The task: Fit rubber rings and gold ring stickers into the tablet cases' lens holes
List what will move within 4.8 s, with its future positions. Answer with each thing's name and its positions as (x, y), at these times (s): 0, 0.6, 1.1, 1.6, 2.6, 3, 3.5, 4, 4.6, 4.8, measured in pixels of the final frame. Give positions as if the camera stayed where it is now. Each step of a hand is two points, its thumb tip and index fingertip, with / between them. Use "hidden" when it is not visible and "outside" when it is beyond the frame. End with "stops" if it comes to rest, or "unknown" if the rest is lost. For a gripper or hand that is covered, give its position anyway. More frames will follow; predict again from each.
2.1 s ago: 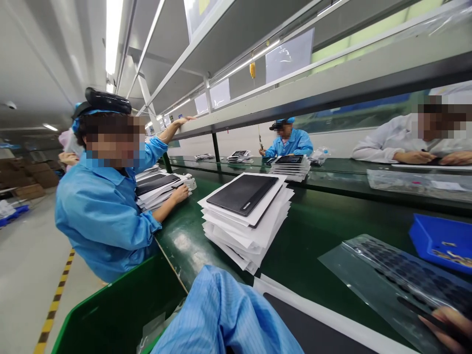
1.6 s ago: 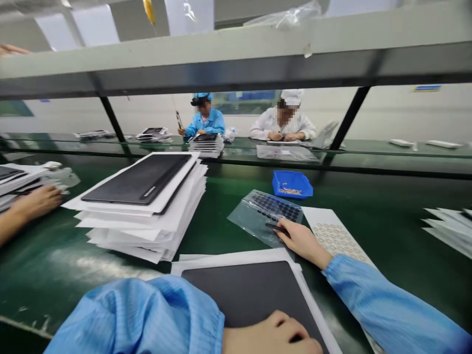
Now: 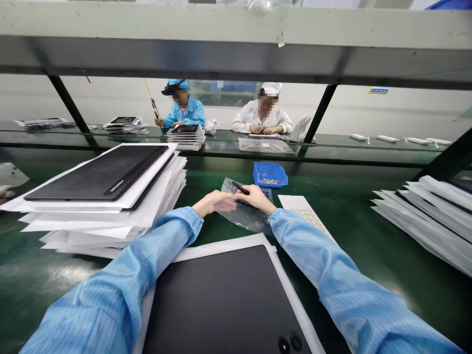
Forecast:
black tweezers: (241, 189) (255, 183) (243, 196) (252, 193) (251, 193) (253, 193) (243, 199) (256, 190) (299, 269) (315, 327)
black rubber ring: hidden hidden hidden hidden hidden hidden hidden hidden (287, 284) (288, 297)
left hand: (236, 196)/(235, 200) (239, 199)/(240, 203) (240, 195)/(243, 199) (237, 190)/(241, 200) (240, 192)/(242, 196) (240, 192)/(241, 195) (240, 192)/(241, 195) (239, 195)/(237, 194) (254, 225)/(255, 222) (271, 274)/(271, 280)
right hand: (234, 195)/(238, 199) (246, 186)/(249, 192) (246, 198)/(245, 196) (245, 196)/(246, 197) (244, 195)/(250, 200) (244, 195)/(250, 201) (246, 202)/(244, 204) (249, 193)/(254, 199) (283, 274)/(291, 289) (298, 324)/(308, 348)

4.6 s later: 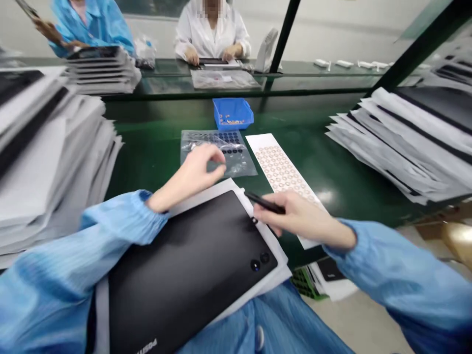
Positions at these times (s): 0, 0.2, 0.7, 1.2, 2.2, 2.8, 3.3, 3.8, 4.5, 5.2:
black tweezers: (265, 204) (279, 244) (284, 247) (278, 257) (320, 290) (320, 290) (320, 286) (321, 285) stops
black rubber ring: (254, 220) (257, 230) (263, 259) (264, 260) (266, 262) (265, 262) (265, 262) (266, 262) (265, 261) hidden
left hand: (218, 173)/(218, 170) (237, 219)/(238, 224) unknown
right hand: (250, 213)/(259, 223) (265, 247)/(274, 260) (268, 254)/(271, 264) (269, 257)/(284, 271) (279, 271)/(283, 271) (279, 272)/(282, 270) (280, 269)/(284, 269) (281, 268)/(284, 269) (282, 266)/(283, 266) (280, 271)/(282, 267)

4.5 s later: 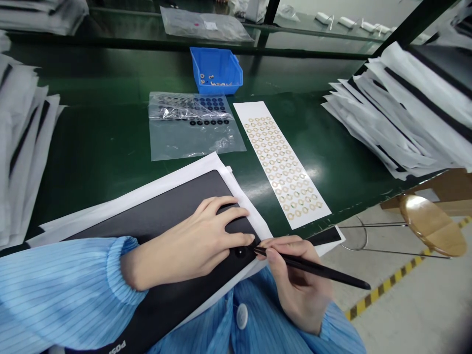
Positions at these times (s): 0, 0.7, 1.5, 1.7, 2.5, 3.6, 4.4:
black tweezers: (311, 267) (313, 267) (311, 262) (311, 261) (312, 262) (333, 162) (255, 121)
black tablet case with white liner: (162, 264) (162, 264) (162, 264) (162, 264) (162, 264) (162, 264) (181, 247)
left hand: (226, 239)/(251, 244) (226, 238)/(251, 244) (225, 239)/(250, 243) (225, 239)/(251, 244) (225, 238)/(251, 243) (220, 239)/(251, 231) (216, 212)/(234, 200)
right hand: (270, 250)/(272, 252) (268, 254)/(271, 252) (269, 246)/(271, 250) (272, 246)/(272, 250) (270, 246)/(271, 250) (270, 167)/(281, 179) (235, 127)/(243, 145)

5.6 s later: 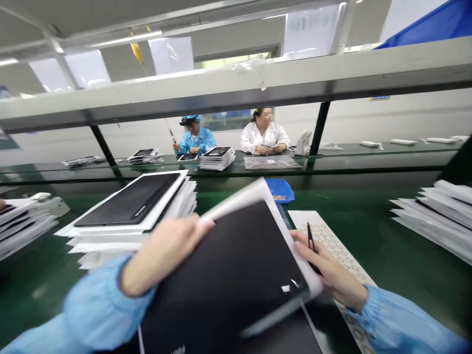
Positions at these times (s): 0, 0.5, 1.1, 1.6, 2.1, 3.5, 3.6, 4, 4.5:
black tweezers: (312, 248) (322, 238) (333, 218) (324, 217) (324, 216) (369, 344) (369, 342) (352, 307) (339, 305)
black tablet case with white liner: (225, 275) (187, 229) (153, 188) stops
black tablet case with white liner: (284, 339) (284, 339) (284, 339) (284, 339) (284, 339) (236, 308) (238, 307) (234, 290) (231, 287)
gold ring sticker: hidden hidden hidden hidden hidden outside outside (308, 319) (300, 315)
right hand: (290, 240)/(282, 243) (298, 237)/(309, 254) (320, 212)/(320, 222) (312, 212)/(314, 217) (311, 213)/(316, 219) (346, 324)/(345, 349) (344, 322)/(344, 348) (328, 294)/(328, 316) (315, 287)/(318, 312)

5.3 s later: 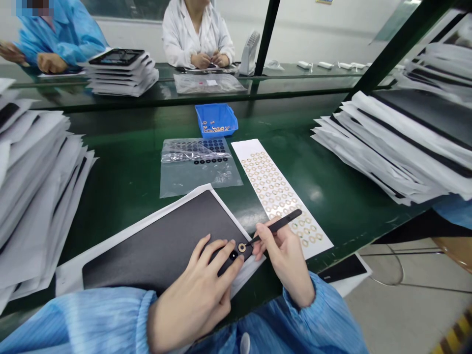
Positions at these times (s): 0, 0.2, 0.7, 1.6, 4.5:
black tweezers: (276, 226) (279, 233) (283, 239) (318, 209) hidden
black tablet case with white liner: (166, 254) (166, 254) (166, 254) (164, 269) hidden
left hand: (221, 277)/(244, 260) (221, 279)/(244, 253) (226, 279)/(244, 248) (232, 276)/(237, 248) (172, 153)/(159, 150)
right hand: (256, 221)/(258, 235) (256, 229)/(256, 240) (259, 236)/(257, 241) (273, 210)/(280, 219) unknown

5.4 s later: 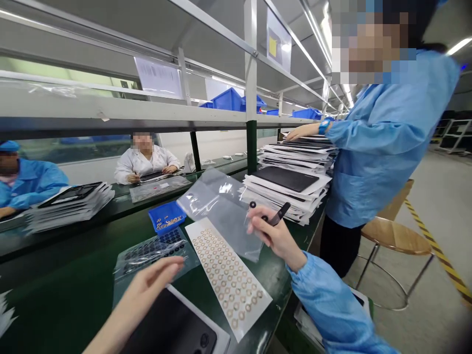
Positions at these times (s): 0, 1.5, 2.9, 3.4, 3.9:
black tweezers: (279, 215) (264, 260) (279, 215) (259, 259) (266, 260)
clear sheet with a few black rings: (223, 208) (186, 252) (194, 264) (202, 265) (209, 272)
left hand: (187, 266)/(187, 262) (177, 255)/(179, 248) (178, 260)/(179, 248) (175, 255)/(179, 245) (160, 251)/(169, 248)
right hand: (252, 217)/(247, 218) (233, 265)/(226, 267) (261, 211)/(258, 221) (231, 280)/(239, 281) (238, 276)/(247, 282)

